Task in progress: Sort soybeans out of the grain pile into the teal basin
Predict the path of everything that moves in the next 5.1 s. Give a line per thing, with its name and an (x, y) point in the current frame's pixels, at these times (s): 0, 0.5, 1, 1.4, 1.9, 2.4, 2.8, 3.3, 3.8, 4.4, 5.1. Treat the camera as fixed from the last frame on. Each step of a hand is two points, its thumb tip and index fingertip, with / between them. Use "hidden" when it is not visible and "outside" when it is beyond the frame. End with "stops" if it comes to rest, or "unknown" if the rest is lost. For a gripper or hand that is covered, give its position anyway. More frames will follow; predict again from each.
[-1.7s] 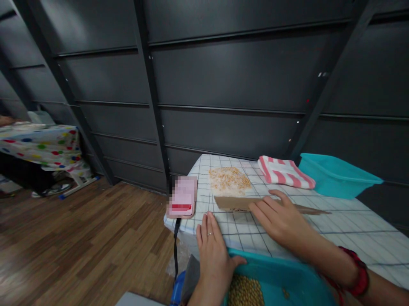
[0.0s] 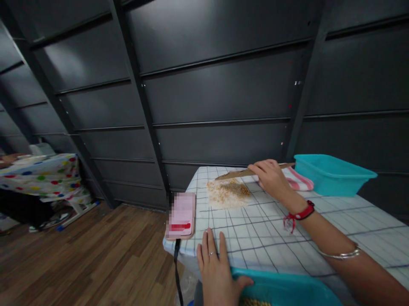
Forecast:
brown cardboard strip: (252, 172) (250, 183) (253, 184) (254, 186) (257, 188) (261, 187) (261, 187) (266, 196) (271, 198) (273, 201) (278, 204)
left hand: (241, 279)/(220, 233) (243, 273)/(224, 233) (244, 273)/(225, 233) (246, 272)/(225, 233) (248, 273)/(224, 233) (246, 273)/(225, 233) (243, 272)/(225, 234) stops
right hand: (260, 172)/(247, 169) (258, 180)/(247, 180) (263, 180)/(250, 178) (260, 183)/(248, 181) (262, 184)/(248, 182) (265, 182)/(252, 182) (266, 182)/(253, 182) (270, 191)/(257, 190) (276, 192)/(260, 192) (278, 196)/(263, 196) (287, 199)/(268, 198)

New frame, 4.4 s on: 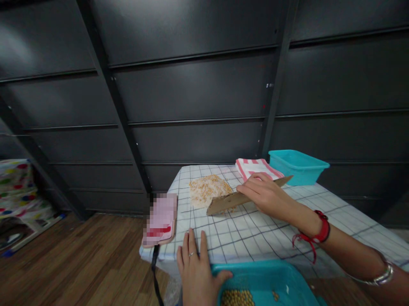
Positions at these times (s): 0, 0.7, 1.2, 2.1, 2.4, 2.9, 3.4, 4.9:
brown cardboard strip: (245, 196) (249, 198) (249, 199) (252, 205) (253, 206) (259, 213) (280, 248) (263, 184)
right hand: (249, 191)/(237, 192) (256, 193)/(241, 194) (253, 194)/(242, 195) (255, 200)/(245, 200) (257, 202)/(247, 203) (261, 210)/(249, 212) (287, 245)/(285, 265) (246, 176)/(244, 176)

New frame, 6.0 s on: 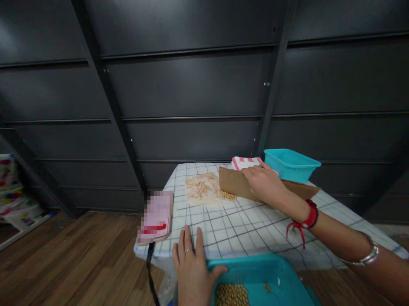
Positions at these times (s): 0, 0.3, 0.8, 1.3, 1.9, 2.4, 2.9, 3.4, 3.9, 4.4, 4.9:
brown cardboard strip: (263, 186) (274, 188) (252, 190) (274, 203) (229, 182) (257, 191) (225, 186) (230, 181) (233, 179) (228, 187) (237, 201)
right hand: (250, 176)/(245, 177) (252, 174)/(251, 176) (239, 173)/(234, 173) (286, 201)/(267, 204) (235, 180)/(225, 183) (268, 186)/(256, 191) (235, 181)/(226, 185) (242, 178)/(231, 179) (235, 176)/(225, 175) (233, 183)/(224, 184) (249, 198)/(237, 200)

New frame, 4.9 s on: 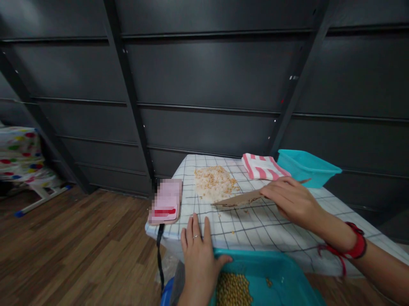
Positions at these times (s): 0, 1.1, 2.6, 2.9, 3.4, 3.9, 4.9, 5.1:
brown cardboard strip: (257, 196) (257, 199) (263, 209) (271, 219) (273, 223) (275, 223) (280, 223) (279, 224)
right hand: (271, 194)/(258, 194) (268, 200)/(254, 200) (277, 208)/(267, 210) (292, 221)/(277, 223) (294, 224)/(281, 230) unknown

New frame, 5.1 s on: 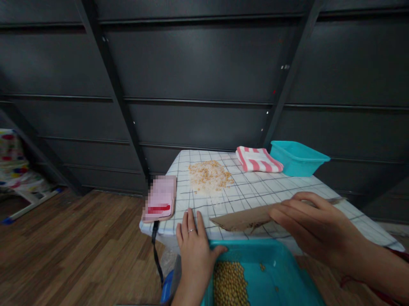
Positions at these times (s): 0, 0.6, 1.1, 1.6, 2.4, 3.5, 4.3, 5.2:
brown cardboard strip: (270, 215) (273, 223) (284, 239) (305, 214) (329, 219) (287, 183) (263, 170) (272, 168)
left hand: (216, 242)/(199, 212) (216, 244)/(199, 213) (207, 242)/(200, 214) (219, 241)/(201, 213) (224, 241)/(208, 213) (218, 241)/(203, 214) (217, 241)/(203, 214) (215, 243)/(200, 214)
right hand: (284, 217)/(273, 224) (286, 227)/(284, 240) (316, 248)/(284, 250) (323, 213)/(300, 217) (328, 212)/(310, 214) (291, 178)/(276, 176) (242, 163)/(241, 156) (268, 157)/(258, 160)

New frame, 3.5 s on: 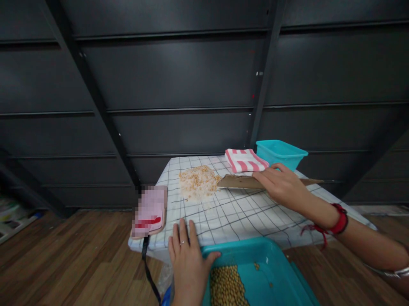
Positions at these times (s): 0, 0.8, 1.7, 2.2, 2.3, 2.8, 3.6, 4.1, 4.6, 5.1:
brown cardboard strip: (262, 182) (244, 171) (248, 169) (223, 181) (218, 178) (225, 168) (201, 175) (200, 181) (204, 185) (217, 187)
right hand: (265, 177)/(253, 177) (224, 167)/(224, 160) (244, 160)/(236, 163) (229, 177)/(223, 180) (226, 171)/(219, 174) (233, 164)/(226, 166) (202, 171)/(197, 173) (206, 184)/(203, 187) (208, 185)/(205, 187) (226, 187)/(218, 191)

